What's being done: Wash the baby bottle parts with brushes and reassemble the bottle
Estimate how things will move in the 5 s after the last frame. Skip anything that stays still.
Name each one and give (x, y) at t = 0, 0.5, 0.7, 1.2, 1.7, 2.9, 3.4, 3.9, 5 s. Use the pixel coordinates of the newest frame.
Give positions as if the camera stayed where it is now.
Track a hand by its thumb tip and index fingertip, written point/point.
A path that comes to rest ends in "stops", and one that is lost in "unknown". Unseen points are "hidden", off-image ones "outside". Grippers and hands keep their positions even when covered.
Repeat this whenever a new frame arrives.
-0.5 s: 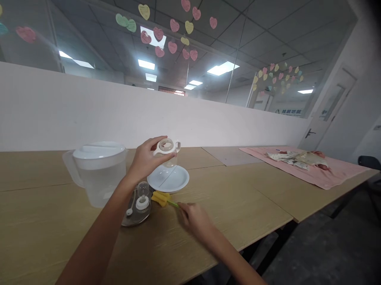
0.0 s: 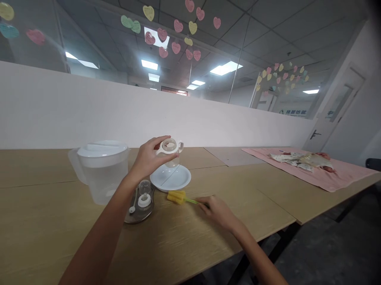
clear baby bottle with white handles: (171, 152) (173, 155) (172, 156) (174, 154) (176, 155) (178, 156) (182, 182) (175, 198) (175, 194)
yellow sponge brush with green handle: (180, 207) (190, 212) (167, 232) (177, 243) (195, 237) hidden (209, 196) (195, 188) (195, 188)
thin wire straw brush: (170, 176) (170, 176) (170, 176) (170, 176) (170, 176) (170, 176) (170, 176) (170, 176) (184, 135)
clear straw with round disc: (134, 203) (134, 203) (134, 203) (134, 203) (134, 203) (134, 203) hidden hidden (149, 165)
left hand: (178, 155)/(173, 139) (180, 158)/(176, 143) (181, 159)/(176, 143) (182, 157)/(176, 140) (184, 157)/(178, 140) (187, 160)/(181, 143) (188, 184)/(187, 160) (179, 203)/(182, 178) (144, 165)/(146, 167)

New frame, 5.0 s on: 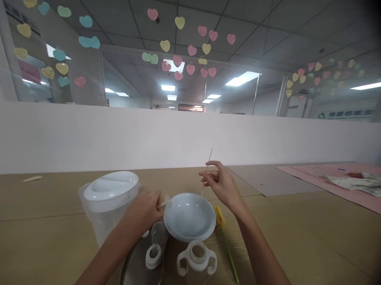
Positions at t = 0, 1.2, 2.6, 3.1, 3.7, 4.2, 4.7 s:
thin wire straw brush: (207, 170) (218, 162) (211, 184) (234, 181) (250, 179) (200, 223) (200, 223)
clear straw with round disc: (162, 205) (191, 183) (194, 190) (204, 194) (197, 189) (195, 196) (193, 197)
left hand: (156, 208)/(159, 209) (190, 184)/(195, 183) (193, 189)/(195, 198) (205, 193)/(205, 204) (193, 191)/(194, 198) (193, 197)/(192, 201) (163, 224)/(161, 226)
right hand: (205, 175)/(205, 165) (210, 172)/(206, 171) (211, 169)/(203, 173) (208, 171)/(204, 191) (259, 159)/(253, 172) (198, 200)/(196, 197) (192, 200)/(190, 198)

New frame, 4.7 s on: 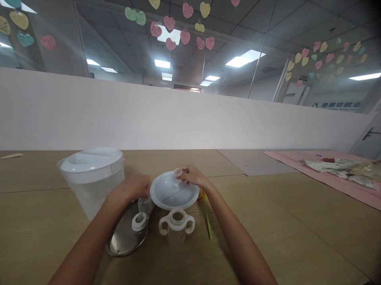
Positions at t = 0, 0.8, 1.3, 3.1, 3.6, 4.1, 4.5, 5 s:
clear straw with round disc: (178, 175) (177, 187) (181, 167) (178, 217) stops
white collar ring with nipple: (139, 222) (140, 222) (142, 189) (150, 179) (149, 185) (159, 180) (169, 173) (168, 191)
left hand: (147, 198)/(144, 199) (144, 218)/(148, 212) (141, 186)/(145, 188) (151, 173)/(159, 168) (148, 178)/(159, 180) (156, 175)/(168, 170) (167, 179)/(176, 168) (158, 197)/(169, 194)
right hand: (177, 177)/(175, 176) (180, 187)/(179, 189) (179, 163)/(177, 166) unknown

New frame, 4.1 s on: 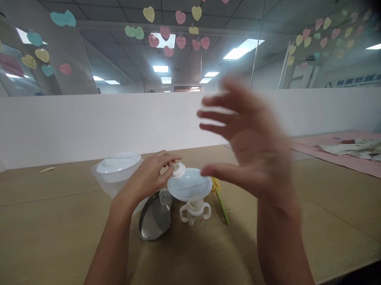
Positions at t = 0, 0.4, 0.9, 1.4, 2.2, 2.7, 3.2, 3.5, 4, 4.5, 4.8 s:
white collar ring with nipple: (177, 169) (184, 163) (186, 178) (195, 199) (197, 204) (195, 204) (194, 205) (196, 204) (198, 203) (196, 200) (195, 199)
clear bottle cap: (166, 198) (166, 198) (166, 198) (166, 198) (166, 198) (166, 198) (166, 198) (166, 198) (166, 198) (163, 199) (157, 186)
left hand: (175, 166)/(184, 162) (184, 168)/(190, 159) (179, 182)/(187, 179) (198, 215)/(188, 190) (200, 214)/(191, 197) (199, 212)/(191, 199) (200, 216)/(189, 196) (202, 218)/(188, 193) (202, 219)/(188, 191) (167, 200)/(169, 193) (163, 193)/(160, 182)
right hand: (196, 174)/(202, 115) (177, 170)/(174, 157) (178, 181)/(173, 171) (191, 205)/(190, 194) (203, 200)/(190, 193) (202, 204)/(198, 192) (201, 203)/(199, 186) (197, 205)/(198, 184) (192, 206)/(197, 201) (192, 207)/(197, 191) (192, 208)/(197, 190)

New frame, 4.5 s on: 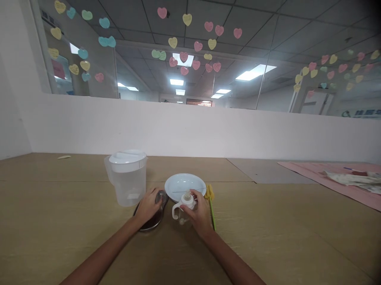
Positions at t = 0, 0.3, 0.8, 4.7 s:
clear bottle cap: (160, 198) (156, 184) (186, 195) (191, 194)
left hand: (163, 196)/(165, 191) (160, 187)/(159, 178) (186, 205)/(185, 189) (195, 211)/(189, 188)
right hand: (183, 205)/(190, 192) (183, 205)/(190, 190) (183, 206)/(191, 187) (185, 202)/(184, 187)

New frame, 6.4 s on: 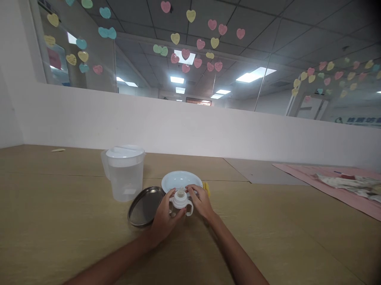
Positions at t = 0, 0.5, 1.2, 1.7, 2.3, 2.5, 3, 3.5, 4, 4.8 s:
clear straw with round disc: hidden hidden hidden hidden (181, 200) (181, 200) (185, 174) (180, 174) (177, 172) (177, 183)
white collar ring with nipple: (180, 197) (183, 196) (182, 195) (183, 198) (190, 186) (195, 180) (208, 175) (202, 179) (199, 181) (197, 182)
left hand: (183, 208)/(176, 191) (184, 208)/(177, 189) (185, 209)/(179, 188) (186, 212)/(181, 191) (185, 211)/(180, 191) (185, 204)/(179, 183) (186, 175)/(188, 176) (181, 176)/(181, 180) (176, 175)/(179, 171) (176, 185)/(180, 180)
right hand: (190, 191)/(184, 190) (179, 199)/(182, 191) (178, 203)/(176, 191) (197, 188)/(192, 182) (186, 191)/(186, 181) (193, 185)/(194, 174) (209, 176)/(206, 172) (202, 179)/(200, 176) (201, 179)/(196, 179) (198, 181)/(195, 179)

